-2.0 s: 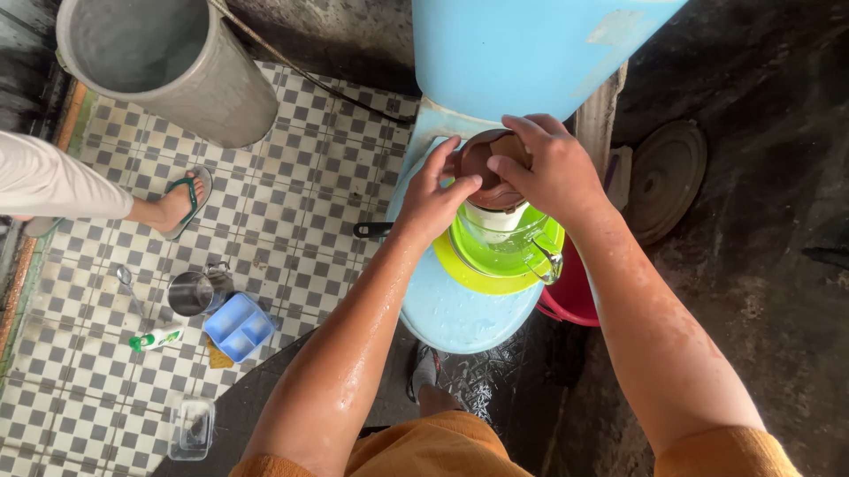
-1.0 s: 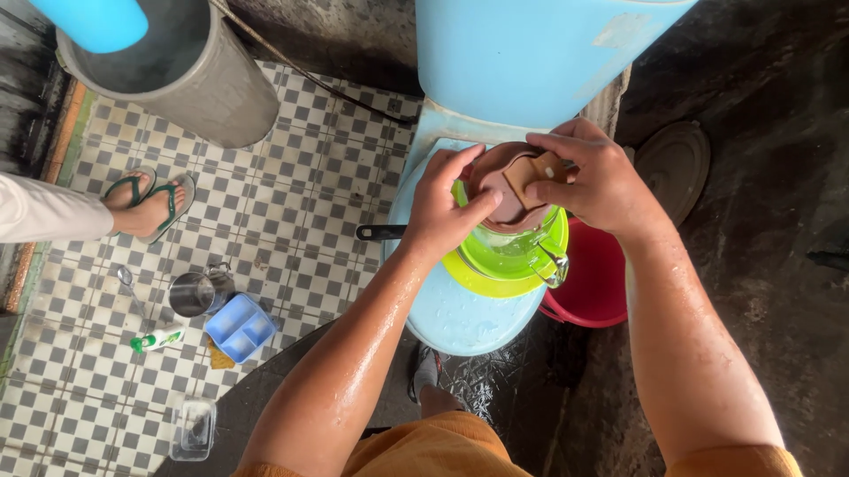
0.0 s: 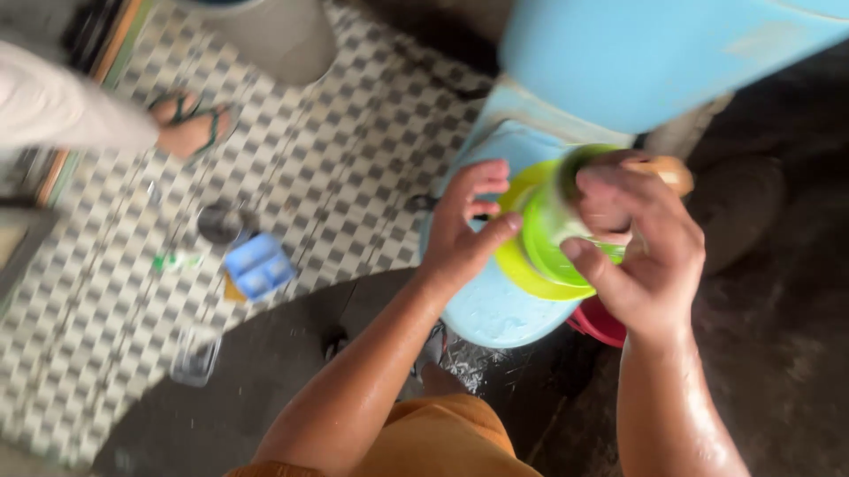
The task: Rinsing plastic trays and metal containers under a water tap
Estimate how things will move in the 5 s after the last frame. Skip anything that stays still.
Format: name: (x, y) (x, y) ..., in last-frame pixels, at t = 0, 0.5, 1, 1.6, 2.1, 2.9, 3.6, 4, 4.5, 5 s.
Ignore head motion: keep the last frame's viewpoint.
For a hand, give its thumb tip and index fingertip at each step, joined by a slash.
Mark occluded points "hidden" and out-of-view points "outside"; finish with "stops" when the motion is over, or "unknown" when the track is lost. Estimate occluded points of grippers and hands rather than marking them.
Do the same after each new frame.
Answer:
blue three-compartment plastic tray: (259, 266) (259, 266) (259, 266) (259, 266) (265, 267) (278, 321) outside outside outside outside
left hand: (517, 218)/(504, 169) (333, 298)/(330, 285) (216, 346)/(221, 341) (254, 328)/(258, 329) (276, 334)/(281, 335) (267, 333)/(272, 323) outside outside outside outside
right hand: (571, 232)/(589, 190) (347, 293)/(343, 277) (230, 348)/(233, 336) (314, 299)/(313, 287) (315, 278)/(316, 273) (313, 370)/(322, 370) outside outside outside outside

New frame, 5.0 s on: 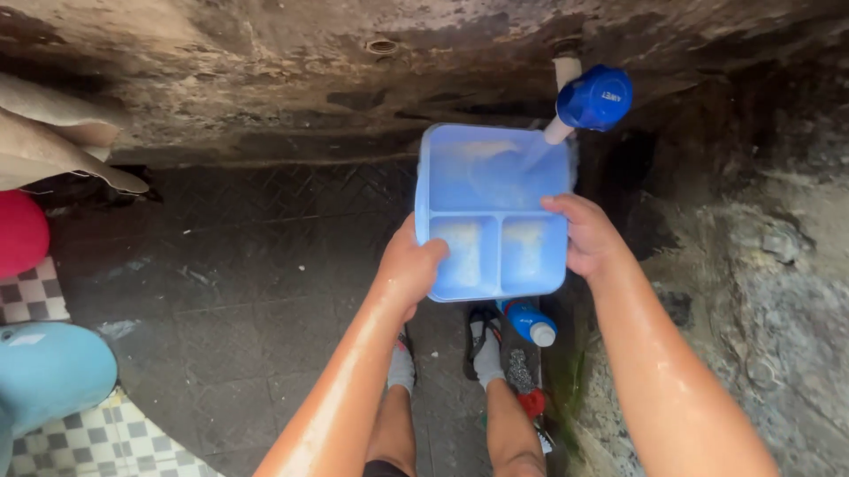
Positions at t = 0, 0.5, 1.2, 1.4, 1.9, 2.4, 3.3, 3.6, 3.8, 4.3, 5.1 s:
blue three-compartment plastic tray: (495, 212) (553, 185) (488, 183) (500, 167) (537, 174) (466, 184) (558, 176) (524, 161) (473, 184) (533, 201) (452, 176)
left hand: (448, 246)/(431, 215) (487, 220)/(476, 203) (453, 242)/(431, 225) (466, 218)/(442, 207) (482, 200)/(469, 179) (460, 242)/(395, 182) (492, 196)/(495, 187) (464, 184)/(447, 154) (439, 221)/(398, 168) (480, 236)/(469, 231) (432, 211)/(395, 195)
right hand: (546, 205)/(542, 199) (587, 181)/(608, 150) (529, 176)/(534, 159) (543, 162)/(556, 141) (583, 167)/(597, 152) (509, 170)/(504, 177) (616, 185)/(639, 149) (565, 170)/(572, 150) (514, 175)/(515, 165) (579, 206)/(589, 159) (492, 172)/(505, 159)

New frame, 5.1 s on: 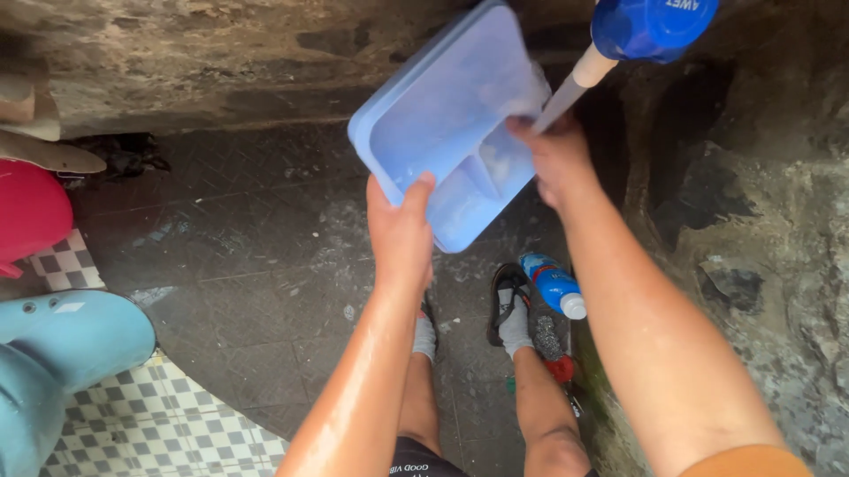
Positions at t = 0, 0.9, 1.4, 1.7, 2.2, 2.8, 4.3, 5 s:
blue three-compartment plastic tray: (454, 130) (555, 128) (557, 150) (548, 225) (511, 170) (529, 135) (517, 176) (541, 167)
left hand: (431, 174)/(391, 155) (526, 165)/(495, 171) (544, 132)/(534, 128) (540, 188)/(534, 180) (465, 143)/(474, 151) (483, 142)/(454, 153) (548, 153)/(497, 99) (536, 94)/(519, 75)
right hand: (510, 121)/(526, 105) (632, 170)/(667, 128) (529, 236)/(564, 195) (530, 111)/(540, 109) (563, 99)/(554, 69) (542, 127)/(562, 141) (571, 96)/(543, 130) (565, 186)/(559, 166)

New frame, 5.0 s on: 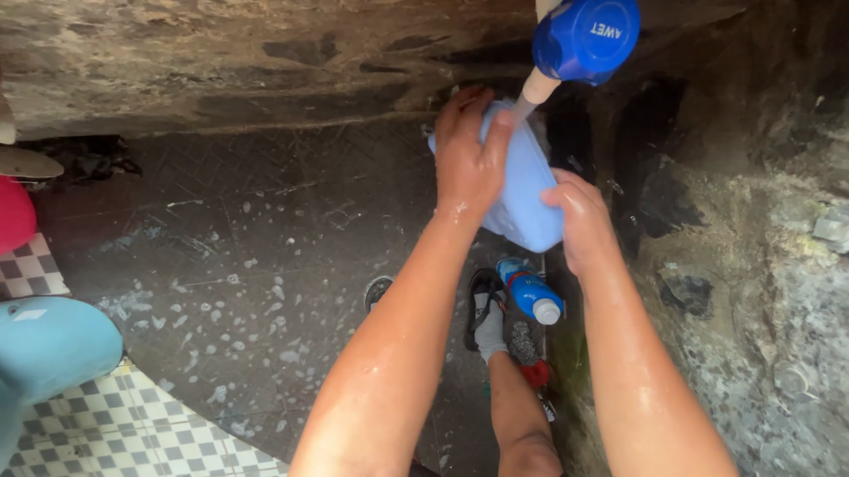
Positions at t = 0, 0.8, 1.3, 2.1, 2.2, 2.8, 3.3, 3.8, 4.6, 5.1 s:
blue three-compartment plastic tray: (515, 179) (499, 160) (519, 177) (481, 178) (484, 174) (507, 145) (515, 195) (493, 180) (498, 155) (492, 181)
left hand: (508, 108)/(492, 89) (468, 135)/(441, 148) (502, 160)/(447, 138) (498, 171)/(455, 141) (477, 194)/(463, 182) (491, 159)/(462, 128) (479, 179)/(452, 188) (461, 158)/(432, 171) (406, 171)/(421, 177) (433, 163)/(419, 178)
right hand: (538, 198)/(533, 177) (569, 183)/(551, 200) (551, 215)/(560, 188) (515, 173)/(507, 186) (519, 171)/(509, 187) (542, 147)/(525, 145) (600, 191)/(562, 194) (536, 191)/(571, 157) (565, 158)/(526, 152) (569, 159)/(552, 165)

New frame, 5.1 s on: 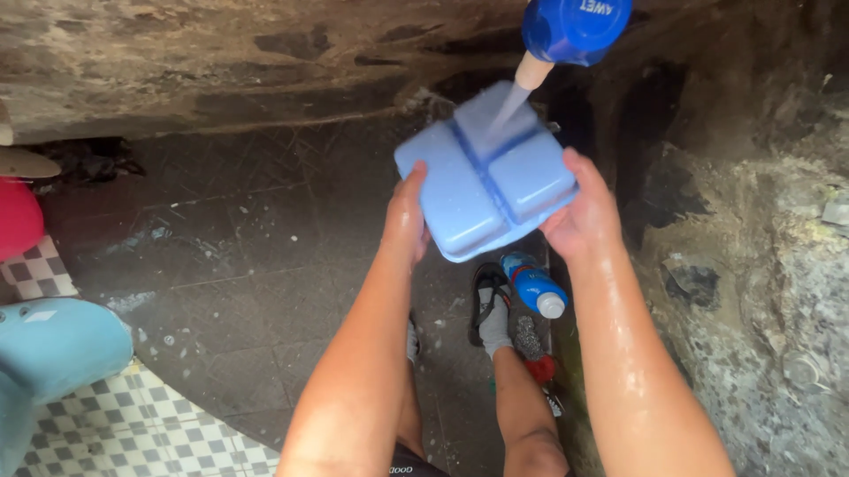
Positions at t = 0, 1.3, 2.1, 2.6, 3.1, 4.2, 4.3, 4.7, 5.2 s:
blue three-compartment plastic tray: (487, 172) (444, 207) (444, 189) (531, 188) (594, 167) (447, 142) (436, 148) (427, 161) (423, 171)
left hand: (425, 155)/(414, 172) (370, 200)/(360, 205) (428, 259)/(359, 214) (467, 233)/(468, 218) (487, 158)/(479, 131) (396, 211)/(372, 179) (397, 228)/(364, 191) (394, 212)/(380, 196) (401, 215)/(420, 216)
right hand: (564, 149)/(548, 156) (520, 163)/(515, 177) (510, 141)/(485, 150) (588, 152)/(611, 106) (665, 217)/(703, 162) (512, 133)/(517, 110) (487, 142)/(494, 115) (476, 142)/(476, 105) (488, 142)/(488, 131)

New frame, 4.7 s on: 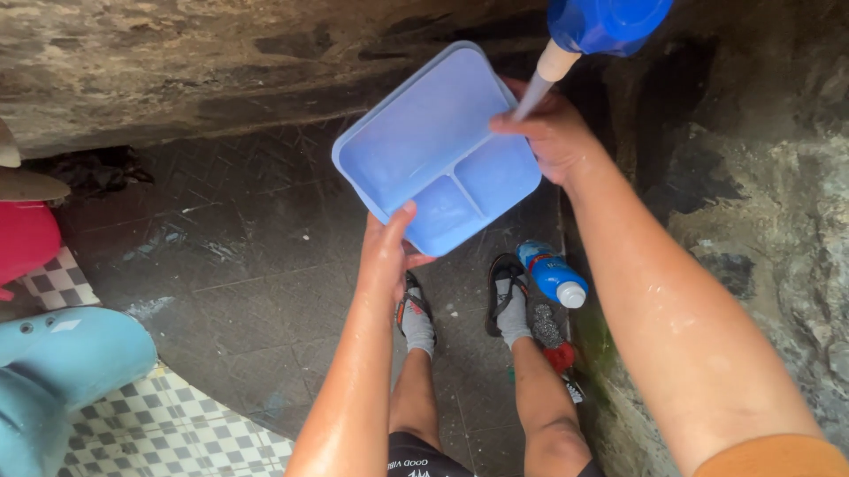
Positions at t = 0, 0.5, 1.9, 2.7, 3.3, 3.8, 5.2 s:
blue three-compartment plastic tray: (440, 150) (436, 160) (450, 177) (580, 162) (448, 187) (552, 146) (457, 175)
left hand: (410, 205)/(393, 188) (416, 208)/(434, 207) (456, 222)/(424, 218) (494, 164)/(492, 166) (430, 217)/(364, 176) (477, 186)/(451, 177) (410, 232)/(371, 175)
right hand: (491, 127)/(488, 87) (502, 126)/(502, 114) (505, 151)/(507, 119) (640, 191)/(682, 138) (511, 194)/(510, 183) (632, 143)/(666, 99) (514, 165)/(512, 158)

